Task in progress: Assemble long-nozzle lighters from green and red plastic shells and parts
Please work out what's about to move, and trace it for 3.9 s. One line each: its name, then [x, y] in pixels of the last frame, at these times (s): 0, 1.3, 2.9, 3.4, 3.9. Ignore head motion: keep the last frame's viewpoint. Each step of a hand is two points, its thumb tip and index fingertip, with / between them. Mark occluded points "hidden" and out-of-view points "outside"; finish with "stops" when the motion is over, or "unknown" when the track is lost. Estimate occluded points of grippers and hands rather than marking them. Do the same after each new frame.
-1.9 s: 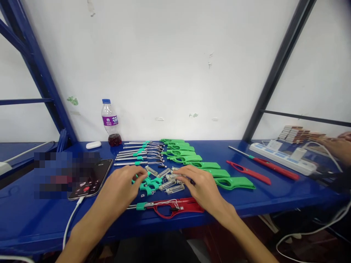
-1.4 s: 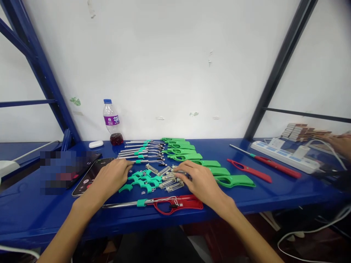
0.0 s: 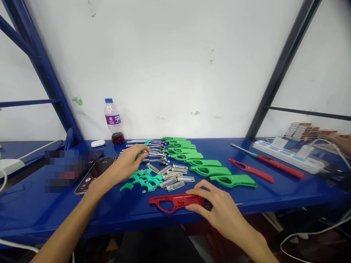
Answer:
red lighter shell cover: [251, 170] [251, 170] [252, 168] [261, 162] [177, 199]
left hand: [149, 153]/[150, 154] [148, 165]/[149, 166] unknown
right hand: [188, 205]/[185, 197] [189, 203]/[187, 195] [262, 170]/[261, 167] [273, 175]/[273, 166] [198, 200]/[188, 191]

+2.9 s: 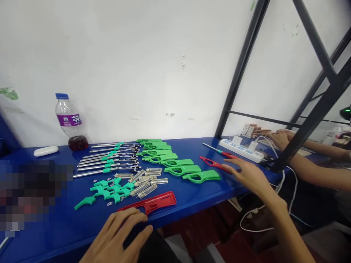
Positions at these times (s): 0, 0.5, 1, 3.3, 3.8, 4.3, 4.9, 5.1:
red lighter shell half, inner side: [151, 204] [151, 204] [147, 212] [187, 150] stops
red lighter shell cover: [217, 164] [223, 158] [147, 206] [187, 148] stops
red long-nozzle lighter: [227, 155] [227, 155] [227, 155] [230, 156] [226, 143] [129, 223] [125, 217] [125, 217]
red lighter shell cover: [232, 156] [232, 156] [232, 156] [234, 157] [233, 146] [139, 219] [138, 214] [138, 214]
right hand: [224, 165]/[224, 162] [231, 168]/[231, 161] [169, 203]/[160, 195] [234, 157]/[242, 161] [235, 150]/[236, 150] [157, 227]/[159, 203] [179, 156]/[182, 183] [174, 156]/[174, 181]

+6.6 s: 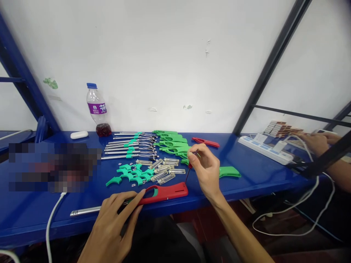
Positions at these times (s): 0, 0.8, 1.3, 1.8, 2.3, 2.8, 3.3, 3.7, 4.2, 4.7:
small screwdriver: [190, 167] [191, 167] [196, 169] [196, 168] [196, 167] [195, 168] [195, 168] [197, 166] [193, 166] [193, 167]
right hand: [190, 153]/[188, 153] [194, 152]/[189, 149] [202, 155]/[195, 154] [204, 155]/[195, 153] [202, 156]/[196, 158] [199, 160]/[195, 160] [200, 158]/[192, 155] [200, 157]/[198, 154] [187, 165]/[195, 148] [186, 167]/[194, 150]

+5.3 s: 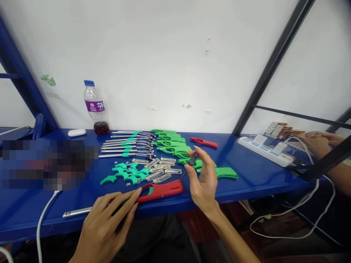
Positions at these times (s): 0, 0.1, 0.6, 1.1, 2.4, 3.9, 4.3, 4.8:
small screwdriver: [189, 165] [188, 165] [189, 165] [192, 178] [189, 169] [185, 177] [173, 164] [143, 159]
right hand: [188, 165]/[195, 150] [189, 165]/[194, 148] [189, 167]/[193, 153] [183, 176]/[197, 176] [187, 170]/[196, 156] [181, 176]/[183, 182] [166, 164]/[166, 168] [139, 162]/[144, 164]

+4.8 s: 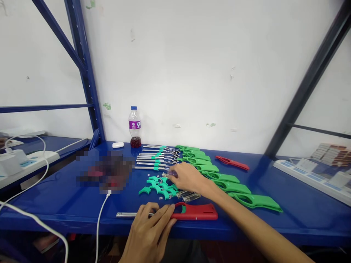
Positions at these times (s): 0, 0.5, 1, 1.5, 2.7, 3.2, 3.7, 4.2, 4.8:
red long-nozzle lighter: [180, 211] [181, 213] [186, 217] [185, 217] [180, 214] [180, 212] stops
red lighter shell cover: [193, 212] [194, 214] [200, 218] [199, 216] [188, 211] [186, 209] [189, 210] [189, 211] [188, 206]
small screwdriver: [173, 173] [196, 189] [234, 215] [227, 216] [195, 217] stops
green plastic trigger: [184, 210] [184, 212] [192, 216] [189, 216] hidden hidden hidden hidden hidden
left hand: [169, 217]/[176, 204] [164, 219]/[176, 208] [170, 225]/[175, 212] [162, 220]/[175, 214] [168, 207]/[174, 207] [165, 209]/[171, 207] [166, 209]/[172, 206] [166, 207]/[171, 205] [173, 208]/[170, 208]

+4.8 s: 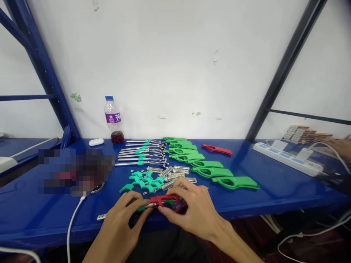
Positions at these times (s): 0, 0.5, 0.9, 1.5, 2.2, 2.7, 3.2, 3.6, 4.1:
red long-nozzle lighter: [165, 205] [169, 206] [172, 203] [175, 203] [172, 203] [169, 202] [169, 204] [178, 207] [182, 206]
red lighter shell cover: [171, 199] [235, 178] [257, 171] [266, 175] stops
small screwdriver: [181, 207] [196, 204] [209, 201] [229, 196] [200, 199] [202, 197] [206, 194] [207, 194] [209, 191]
green plastic trigger: hidden [172, 206] [174, 202] [174, 202] [170, 201] [125, 174] hidden hidden hidden
left hand: [154, 204]/[153, 204] [152, 206]/[153, 196] [153, 217]/[155, 182] [168, 194]/[169, 191] [160, 193]/[161, 202] [119, 170]/[121, 179] [140, 178]/[141, 180] [178, 196]/[183, 202] [182, 194]/[186, 200]
right hand: [162, 208]/[167, 200] [217, 176]/[219, 168] [250, 169]/[255, 166] [219, 188]/[216, 184] [196, 198]/[188, 194] [193, 196]/[189, 195] [190, 197]/[189, 196] [193, 193]/[190, 197] [197, 186]/[198, 196]

